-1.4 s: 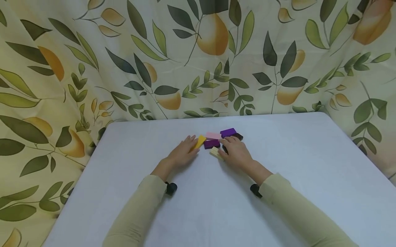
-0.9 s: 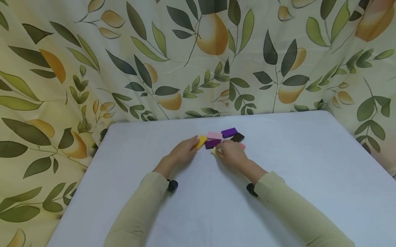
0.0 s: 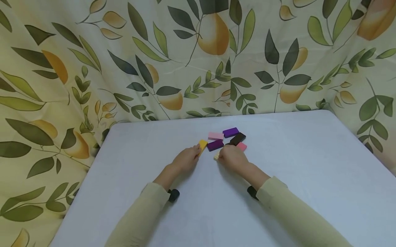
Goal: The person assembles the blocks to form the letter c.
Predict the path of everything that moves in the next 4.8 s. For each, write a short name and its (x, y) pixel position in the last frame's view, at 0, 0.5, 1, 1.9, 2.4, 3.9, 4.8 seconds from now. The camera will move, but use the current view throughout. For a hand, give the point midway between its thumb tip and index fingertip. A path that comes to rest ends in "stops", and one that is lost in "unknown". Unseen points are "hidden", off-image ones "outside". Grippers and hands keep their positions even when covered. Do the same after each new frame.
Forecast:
yellow block: (202, 145) (201, 150) (201, 155) (202, 161) (203, 164) (203, 168) (203, 168)
cream block: (217, 156) (219, 162) (220, 170) (223, 175) (222, 176) (222, 176) (216, 169)
left hand: (208, 152) (207, 157) (207, 165) (208, 170) (211, 174) (213, 179) (213, 179)
right hand: (225, 158) (227, 164) (230, 172) (232, 177) (232, 177) (231, 178) (223, 170)

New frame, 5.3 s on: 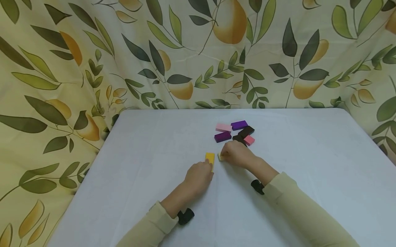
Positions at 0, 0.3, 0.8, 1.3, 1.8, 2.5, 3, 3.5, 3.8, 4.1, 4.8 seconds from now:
cream block: (220, 157) (218, 156) (217, 154) (214, 152) (214, 151) stops
right hand: (228, 156) (227, 155) (225, 153) (222, 152) stops

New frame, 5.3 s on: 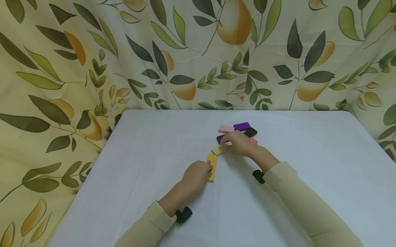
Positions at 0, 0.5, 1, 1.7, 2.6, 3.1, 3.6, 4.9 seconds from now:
glossy dark gray block: hidden (241, 145) (241, 144) (241, 153) (234, 170) (229, 179) (223, 188) (216, 193)
right hand: (230, 147) (243, 143) (246, 147) (247, 159) (241, 177) (237, 187) (233, 196) (224, 202)

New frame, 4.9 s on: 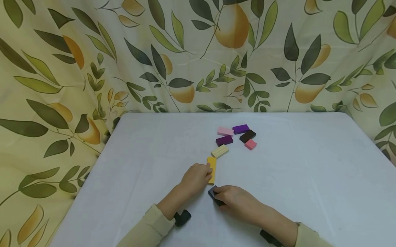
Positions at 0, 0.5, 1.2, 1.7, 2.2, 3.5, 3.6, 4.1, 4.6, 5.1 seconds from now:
left hand: (219, 175) (219, 174) (219, 174) (219, 175) (219, 175) (219, 172) (218, 172) (217, 171) (219, 163) (220, 158)
right hand: (224, 204) (223, 203) (222, 204) (221, 202) (221, 201) (218, 196) (218, 196) (218, 194) (218, 180) (226, 158)

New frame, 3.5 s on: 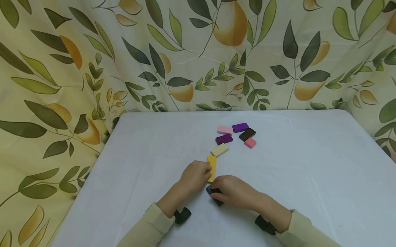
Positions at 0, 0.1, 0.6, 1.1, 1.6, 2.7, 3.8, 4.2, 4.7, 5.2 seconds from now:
left hand: (218, 171) (218, 171) (217, 169) (218, 162) (220, 157) (227, 153) (228, 155) unknown
right hand: (218, 195) (218, 194) (218, 193) (218, 179) (226, 157) (234, 140) (230, 142) (234, 141) (237, 141) (239, 142)

